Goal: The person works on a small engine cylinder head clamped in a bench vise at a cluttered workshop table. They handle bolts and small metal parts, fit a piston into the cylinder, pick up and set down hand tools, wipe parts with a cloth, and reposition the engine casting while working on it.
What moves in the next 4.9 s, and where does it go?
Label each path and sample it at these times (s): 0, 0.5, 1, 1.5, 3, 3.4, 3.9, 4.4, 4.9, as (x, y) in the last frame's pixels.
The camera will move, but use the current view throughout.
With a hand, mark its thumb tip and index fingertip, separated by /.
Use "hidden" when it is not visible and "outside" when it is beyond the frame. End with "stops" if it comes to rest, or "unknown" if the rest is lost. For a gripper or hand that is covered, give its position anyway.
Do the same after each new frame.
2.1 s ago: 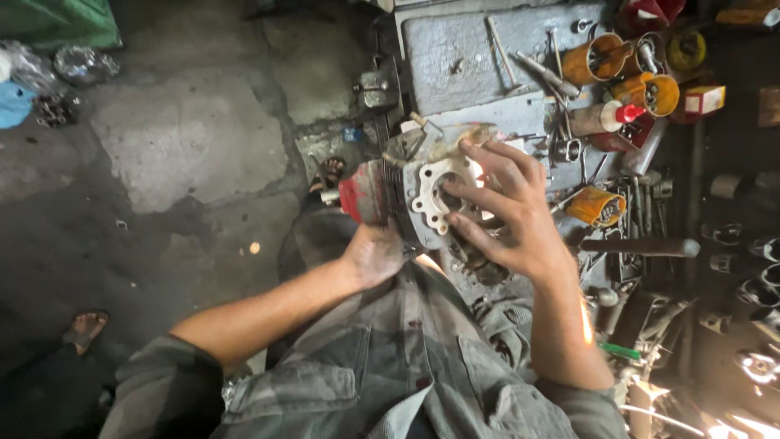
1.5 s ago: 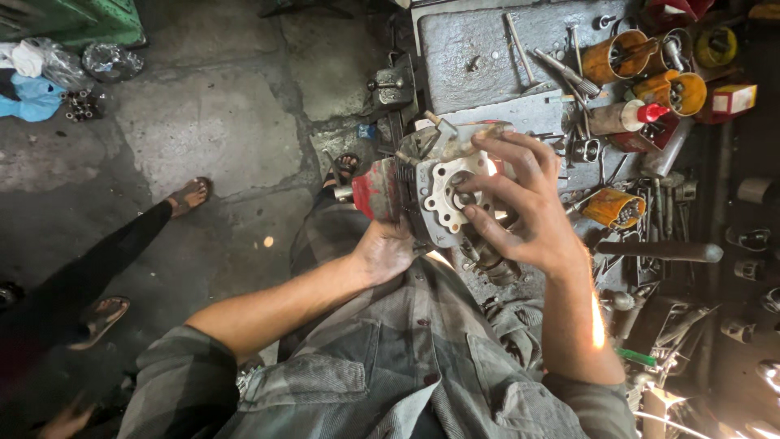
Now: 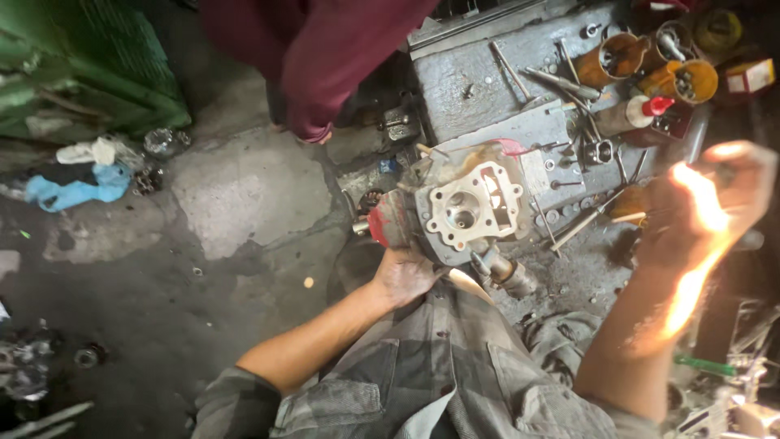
small steel engine valve: hidden (555, 252) (564, 240) (475, 280) (180, 190) (194, 125) (230, 50) (291, 15) (301, 45)
left hand: (419, 260)/(442, 223) (397, 239)/(428, 211) (332, 285)/(327, 281) (366, 277)/(365, 266) (172, 187)/(184, 187) (190, 121)/(201, 122) (220, 42)/(234, 49) (292, 17)/(297, 28) (312, 27)/(317, 33)
right hand: (685, 167)/(717, 154) (590, 253)/(567, 245) (581, 251)/(567, 253) (479, 294)/(475, 293) (291, 255)/(303, 228) (294, 225)/(291, 205) (260, 105)/(275, 96) (278, 23)/(293, 13) (279, 51)/(292, 53)

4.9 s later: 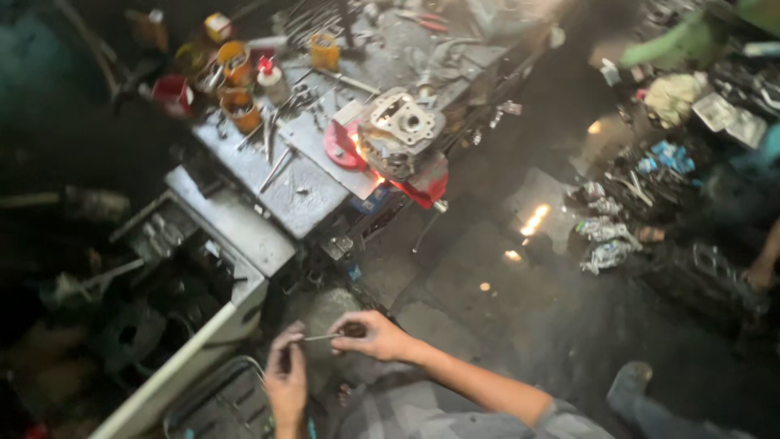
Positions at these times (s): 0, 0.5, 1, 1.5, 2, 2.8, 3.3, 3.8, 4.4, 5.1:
small steel engine valve: (319, 338) (386, 331) (508, 271) (560, 224) (563, 144) (473, 92) (482, 22) (483, 23) (484, 24) (453, 168)
left hand: (298, 342)/(301, 335) (364, 334)/(368, 323) (491, 277)/(487, 272) (561, 212)/(557, 205) (561, 134)/(560, 133) (469, 87)/(472, 90) (478, 19)/(478, 20) outside (491, 24)/(480, 30) (451, 171)/(448, 166)
right hand: (336, 345)/(331, 337) (409, 333)/(402, 326) (529, 276)/(517, 267) (568, 231)/(550, 228) (567, 158)/(556, 156) (560, 122)/(551, 129) outside outside (479, 7)/(469, 10) (478, 124)/(470, 134)

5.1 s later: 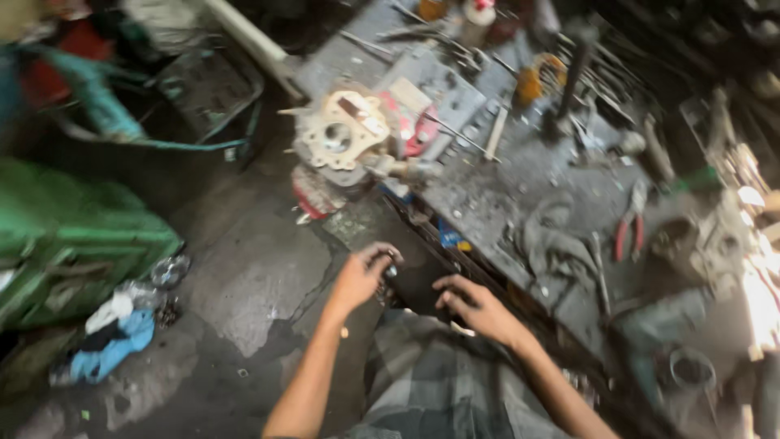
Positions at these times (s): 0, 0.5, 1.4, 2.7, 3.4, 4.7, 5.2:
small steel engine valve: (391, 263) (469, 275) (642, 361) hidden hidden hidden hidden
dark round cup of paste: (689, 371) (689, 371) (690, 377) (503, 201) (516, 188) (550, 209) (553, 212)
left hand: (387, 260)/(394, 257) (468, 280)/(473, 271) (639, 353)/(641, 340) (493, 219)/(504, 184) (501, 209)/(516, 174) (509, 230)/(562, 195) (510, 234)/(565, 202)
right hand: (445, 295)/(436, 287) (485, 326)/(479, 316) (665, 392)/(726, 349) (527, 243)/(515, 222) (539, 253)/(532, 226) (573, 251)/(555, 222) (573, 252)/(560, 224)

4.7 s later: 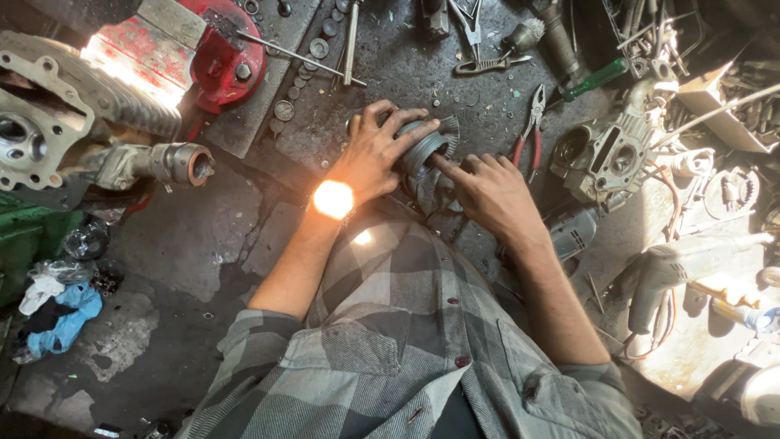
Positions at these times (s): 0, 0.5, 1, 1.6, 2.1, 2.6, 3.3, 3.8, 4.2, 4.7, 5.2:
small steel engine valve: hidden hidden hidden hidden (480, 221) (558, 268) (596, 265) (585, 253) (584, 264) (573, 250) (571, 259)
dark round cup of paste: (420, 146) (427, 148) (424, 102) (413, 67) stops
left hand: (389, 170)/(437, 123) (394, 172)/(444, 128) (419, 134)/(426, 60) (378, 151)/(371, 136) (471, 228)/(471, 212) (544, 270)/(545, 274) (596, 264)/(598, 269) (583, 258)/(569, 250) (584, 270)/(562, 266) (574, 255)/(552, 248) (568, 260)/(548, 255)
right hand: (459, 188)/(436, 155) (460, 188)/(442, 156) (469, 195)/(466, 165) (551, 184)/(497, 151) (489, 236)/(526, 164) (608, 280)/(566, 213) (594, 291)/(584, 207) (534, 273)/(583, 211) (559, 299)/(583, 210) (530, 263)/(591, 221) (523, 276)/(578, 214)

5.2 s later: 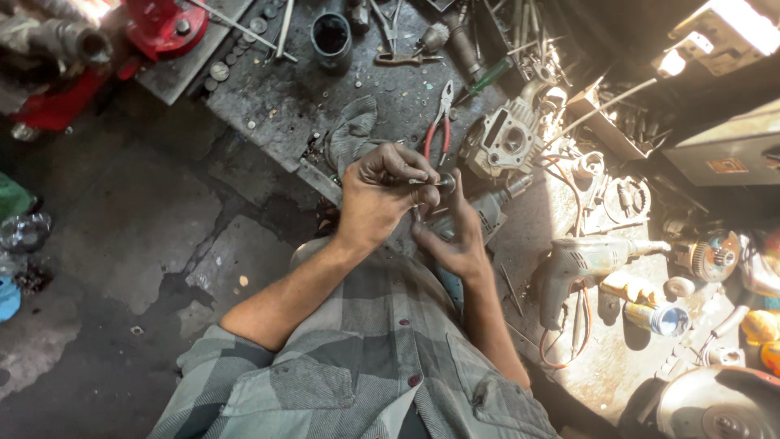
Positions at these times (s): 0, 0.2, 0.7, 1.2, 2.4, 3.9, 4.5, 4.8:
small steel engine valve: (433, 183) (430, 198) (382, 233) (331, 204) (233, 146) (369, 141) (376, 195) (345, 207)
left hand: (431, 185)/(412, 178) (428, 205)/(413, 195) (383, 237)/(361, 233) (335, 207)/(310, 206) (236, 158)/(225, 149) (374, 151)/(358, 143) (376, 201)/(353, 198) (356, 214)/(326, 216)
right hand: (416, 232)/(456, 164) (417, 243)/(448, 187) (433, 294)/(414, 224) (396, 248)/(363, 184) (365, 68)/(358, 60) (372, 220)/(408, 148) (392, 250)/(415, 155) (370, 267)/(375, 167)

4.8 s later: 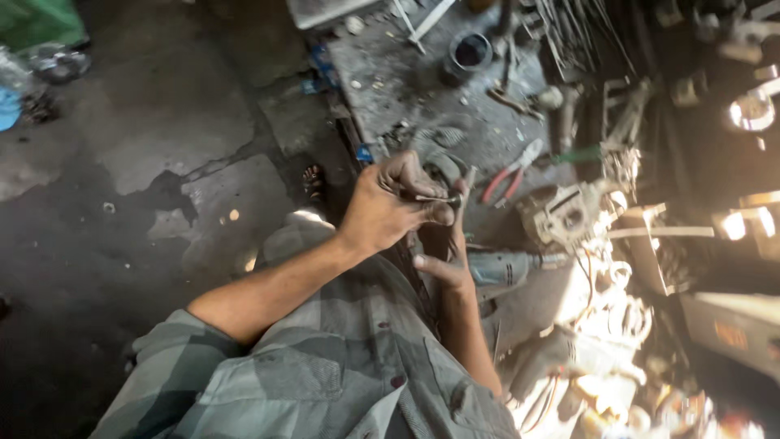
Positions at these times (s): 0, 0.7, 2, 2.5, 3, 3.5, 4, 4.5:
small steel engine valve: (440, 200) (320, 94) hidden hidden outside outside outside outside
left hand: (447, 211)/(418, 199) (276, 122)/(290, 118) outside outside outside outside outside outside
right hand: (418, 262)/(464, 179) (329, 119)/(347, 91) outside outside (299, 23)/(292, 10) (306, 31)/(292, 15) (311, 3)/outside (328, 21)/(303, 22)

